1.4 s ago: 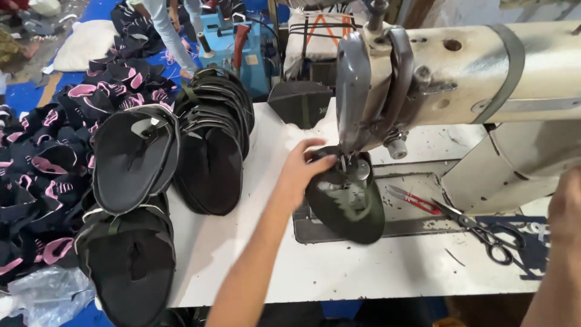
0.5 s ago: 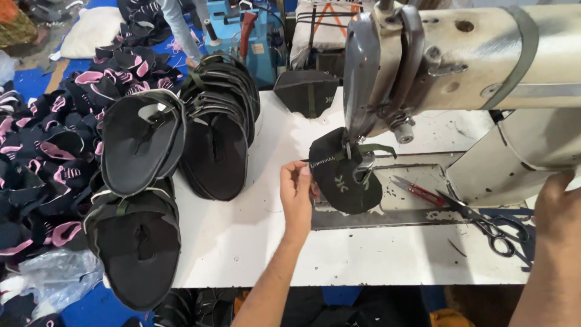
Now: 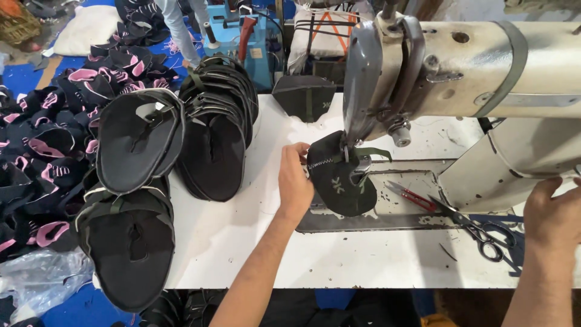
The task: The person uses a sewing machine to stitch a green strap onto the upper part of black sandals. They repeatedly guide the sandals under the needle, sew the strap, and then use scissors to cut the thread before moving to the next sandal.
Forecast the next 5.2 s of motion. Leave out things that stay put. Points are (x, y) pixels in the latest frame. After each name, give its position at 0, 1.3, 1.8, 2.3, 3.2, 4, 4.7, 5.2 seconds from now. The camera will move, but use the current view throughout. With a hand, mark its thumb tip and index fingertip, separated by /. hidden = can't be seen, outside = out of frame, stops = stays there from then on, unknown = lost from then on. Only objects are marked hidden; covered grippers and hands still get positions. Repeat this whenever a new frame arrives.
black sandal upper with green strap: (340, 175) (339, 151) (342, 142) (319, 143) (324, 153) (325, 151) (326, 150) (323, 146)
left hand: (315, 166)/(307, 148) (327, 167)/(326, 155) (328, 158)/(324, 149) (334, 180)/(327, 161) (271, 168)/(281, 153) (333, 160)/(330, 160) (323, 152)/(314, 140) (321, 150)/(311, 139)
right hand: (557, 183)/(572, 173) (356, 171)/(349, 158) (374, 176)/(364, 149) unknown

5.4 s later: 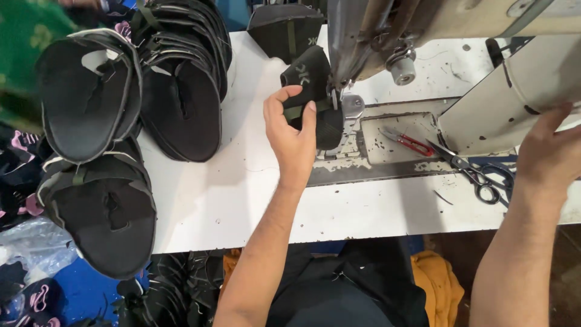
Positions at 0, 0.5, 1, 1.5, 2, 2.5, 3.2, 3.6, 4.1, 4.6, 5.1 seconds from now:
black sandal upper with green strap: (313, 98) (316, 105) (319, 108) (340, 135) (334, 137) (336, 126) (333, 119) (333, 116) (339, 120) (335, 121) (332, 125)
left hand: (311, 105)/(298, 93) (311, 109)/(298, 97) (325, 63)/(323, 41) (326, 142)/(319, 108) (336, 159)/(341, 155) (335, 141)/(341, 138) (330, 138)/(337, 134) (330, 125)/(339, 121) (332, 130)/(342, 125) (330, 131)/(338, 127) (316, 101)/(306, 89)
right hand: (575, 108)/(564, 90) (560, 120)/(556, 108) (352, 178)/(363, 154) (354, 126)/(365, 110) (356, 125)/(364, 113) (355, 109)/(361, 98) (353, 97)/(359, 88) (362, 89)/(366, 85) (576, 120)/(567, 104) (560, 129)/(561, 113) (378, 125)/(379, 100)

